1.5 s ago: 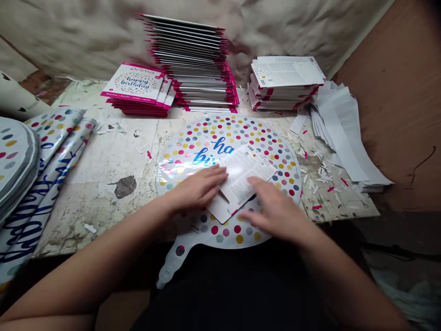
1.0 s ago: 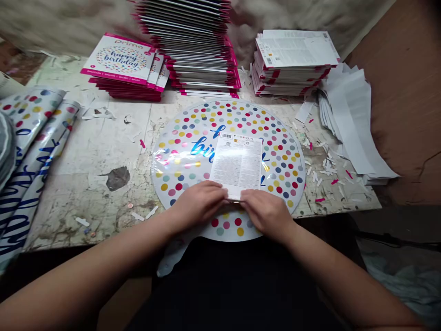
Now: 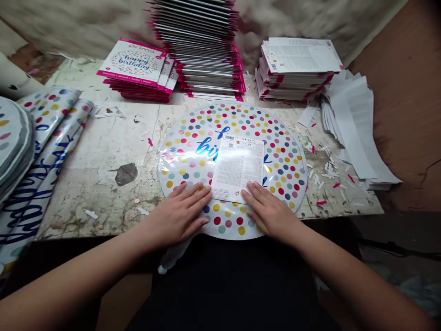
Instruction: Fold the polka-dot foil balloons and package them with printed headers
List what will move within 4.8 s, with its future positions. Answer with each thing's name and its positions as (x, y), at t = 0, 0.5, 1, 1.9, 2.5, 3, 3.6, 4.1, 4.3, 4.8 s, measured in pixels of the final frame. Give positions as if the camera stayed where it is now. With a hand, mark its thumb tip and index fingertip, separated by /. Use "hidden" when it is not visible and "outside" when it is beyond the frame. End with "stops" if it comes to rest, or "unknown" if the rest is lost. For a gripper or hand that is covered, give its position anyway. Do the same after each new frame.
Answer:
white and pink printed envelope: (238, 168) (241, 163) (235, 162) (265, 144) outside outside stops
polka-dot happy birthday foil balloon: (232, 170) (232, 170) (232, 170) (232, 170) (232, 170) (238, 158) (234, 159) (237, 160) (238, 160) (236, 163)
left hand: (208, 222)/(216, 201) (225, 179)/(224, 186) (221, 177)/(227, 184) (218, 160)/(225, 117) outside (239, 229)/(242, 227) (232, 201)/(228, 198) (196, 192)/(199, 193) (191, 188)/(194, 194) (175, 200)/(192, 176)
right hand: (252, 212)/(243, 191) (250, 199)/(238, 187) (242, 202)/(235, 189) (281, 148)/(276, 141) (276, 154)/(268, 151) (278, 214)/(263, 204) (245, 201)/(243, 203) (241, 207)/(242, 203) (236, 189)/(240, 198) (238, 222)/(227, 210)

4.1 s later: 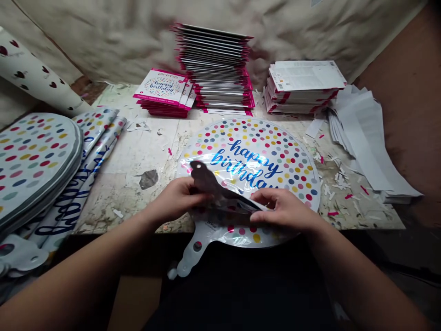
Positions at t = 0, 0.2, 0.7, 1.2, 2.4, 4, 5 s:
polka-dot happy birthday foil balloon: (248, 167) (249, 167) (247, 171) (242, 169) (241, 178) (231, 161) (211, 148)
left hand: (211, 196)/(212, 197) (206, 192)/(208, 198) (191, 203)/(206, 182) (187, 192)/(203, 183) (235, 197)/(235, 170) (246, 204)/(252, 192) (181, 172)/(188, 171)
right hand: (252, 211)/(252, 208) (246, 194)/(250, 204) (249, 226)/(238, 214) (308, 198)/(295, 189) (258, 189)/(269, 168) (204, 166)/(199, 155) (241, 168)/(242, 148)

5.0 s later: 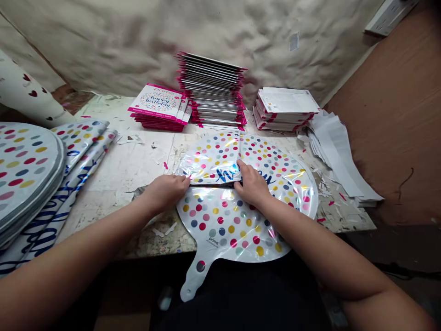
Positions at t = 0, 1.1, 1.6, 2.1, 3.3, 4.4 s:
polka-dot happy birthday foil balloon: (212, 162) (311, 94) (250, 193) (247, 198) (246, 200) (241, 185)
left hand: (181, 186)/(186, 185) (236, 211)/(237, 196) (261, 237)/(264, 239) (241, 145)/(233, 142) (271, 185)/(280, 179) (253, 229)/(252, 200)
right hand: (240, 181)/(240, 161) (340, 105)/(331, 98) (276, 208)/(262, 203) (274, 211)/(261, 204) (277, 208)/(264, 204) unknown

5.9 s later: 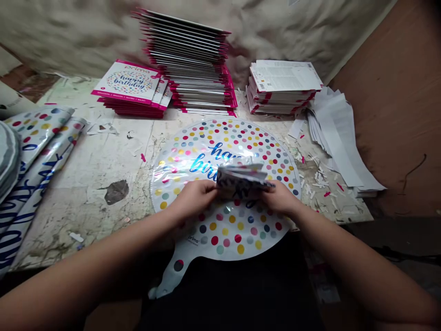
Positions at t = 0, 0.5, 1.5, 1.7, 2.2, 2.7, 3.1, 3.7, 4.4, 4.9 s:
polka-dot happy birthday foil balloon: (241, 181) (241, 179) (228, 163) (225, 177) (245, 233) (216, 205) (236, 244) (268, 186) (291, 164) (288, 170)
white and pink printed envelope: (286, 75) (286, 75) (286, 75) (281, 77) (280, 135) (288, 85) (243, 179) (240, 203) (245, 198) (243, 200)
left hand: (219, 194)/(218, 201) (227, 188)/(230, 178) (225, 168)/(226, 157) (214, 178)/(221, 181) (226, 231)/(238, 227) (199, 208)/(212, 198) (209, 226)/(228, 212) (260, 170)/(263, 157) (271, 187)/(262, 177) (278, 191)/(269, 181)
right hand: (253, 193)/(250, 196) (251, 176)/(252, 185) (263, 102)/(267, 79) (269, 100)/(260, 93) (282, 144)/(270, 127) (281, 104)/(276, 105) (245, 211)/(233, 209) (283, 178)/(273, 180) (300, 168)/(298, 168) (297, 171)/(294, 171)

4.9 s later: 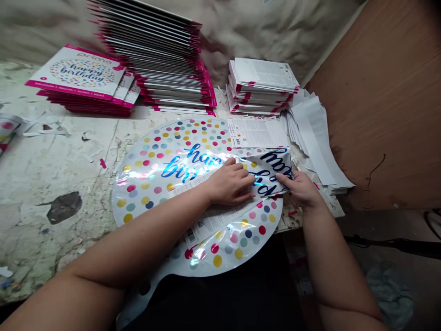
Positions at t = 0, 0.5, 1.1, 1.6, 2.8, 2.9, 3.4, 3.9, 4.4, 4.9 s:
polka-dot happy birthday foil balloon: (267, 173) (255, 173) (241, 134) (231, 163) hidden hidden hidden hidden hidden hidden
white and pink printed envelope: (217, 210) (218, 207) (239, 157) (233, 169) (232, 234) (232, 234) (234, 240) (238, 240) (208, 197) (217, 198)
left hand: (256, 196)/(248, 186) (248, 191)/(246, 186) (224, 164)/(209, 127) (216, 184)/(198, 142) (211, 199)/(209, 206) (211, 200)/(209, 207) (212, 204)/(209, 211) (220, 209)/(218, 216) (197, 232)/(205, 245) (198, 245)/(211, 221)
right hand: (275, 174)/(273, 174) (257, 175)/(259, 178) (266, 174)/(263, 169) (239, 186)/(246, 158) (219, 192)/(216, 195) (222, 190)/(218, 193) (229, 195)/(227, 198) (230, 200)/(226, 205) (306, 196)/(312, 206) (212, 251)/(220, 205)

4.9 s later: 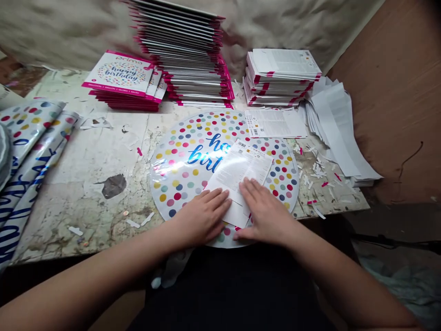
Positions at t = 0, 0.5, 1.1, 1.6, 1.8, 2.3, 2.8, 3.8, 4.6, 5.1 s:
white and pink printed envelope: (238, 182) (238, 170) (238, 168) (237, 161) (234, 162) (235, 164) (239, 164) (213, 89) outside outside
left hand: (222, 222)/(232, 203) (228, 208)/(229, 205) (203, 196)/(212, 189) (221, 181)/(225, 186) (220, 180)/(223, 186) (222, 182)/(224, 188) (223, 179)/(224, 181) (164, 116)/(165, 99) (241, 149)/(235, 140) (230, 256)/(241, 228)
right hand: (234, 229)/(240, 189) (246, 205)/(245, 209) (252, 206)/(236, 185) (249, 197)/(238, 187) (252, 199)/(237, 188) (255, 200)/(238, 189) (244, 200)/(235, 187) (253, 90)/(247, 82) (283, 157)/(272, 154) (257, 177)/(252, 167)

